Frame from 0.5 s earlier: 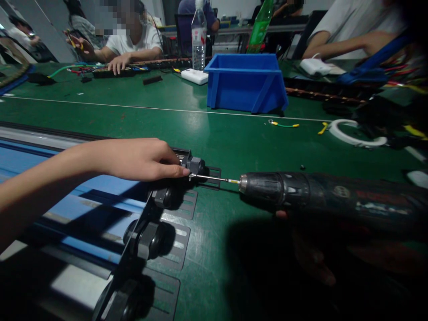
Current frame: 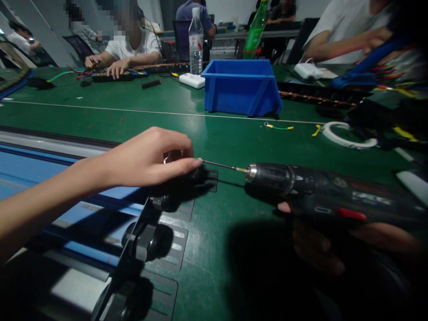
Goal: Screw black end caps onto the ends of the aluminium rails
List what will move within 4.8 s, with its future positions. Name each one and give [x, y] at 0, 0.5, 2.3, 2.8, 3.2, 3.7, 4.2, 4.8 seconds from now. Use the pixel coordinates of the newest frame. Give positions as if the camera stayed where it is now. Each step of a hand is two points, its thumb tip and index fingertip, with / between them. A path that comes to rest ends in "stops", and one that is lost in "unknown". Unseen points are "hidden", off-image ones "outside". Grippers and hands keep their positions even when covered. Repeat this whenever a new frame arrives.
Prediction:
black cordless drill: hidden [333, 197] hidden hidden hidden [334, 205] [324, 204] [314, 203]
left hand: [199, 163]/[183, 168] [193, 162]/[190, 164] [193, 153]/[191, 150] [192, 157]/[179, 164] [192, 156]/[177, 164] [192, 157]/[179, 165] stops

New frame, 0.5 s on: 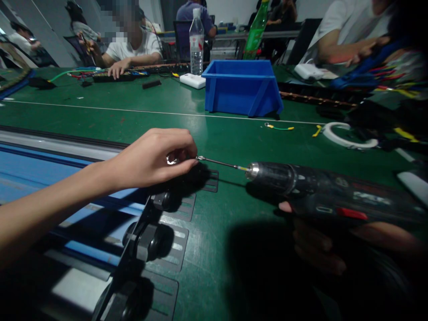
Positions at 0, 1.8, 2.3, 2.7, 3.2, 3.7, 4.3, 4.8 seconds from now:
black cordless drill: [334, 198] hidden hidden hidden [335, 205] [325, 204] [315, 204] [310, 201]
left hand: [195, 162]/[191, 164] [194, 154]/[192, 150] [193, 157]/[180, 165] stops

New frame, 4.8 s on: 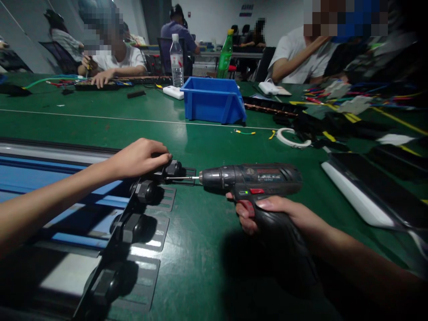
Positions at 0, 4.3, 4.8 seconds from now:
black cordless drill: [251, 182] [264, 180] [262, 179]
left hand: [170, 157]/[162, 165] [159, 160]/[146, 163] [159, 160]/[143, 161]
right hand: [256, 202]/[237, 201] [269, 194]/[245, 195] unknown

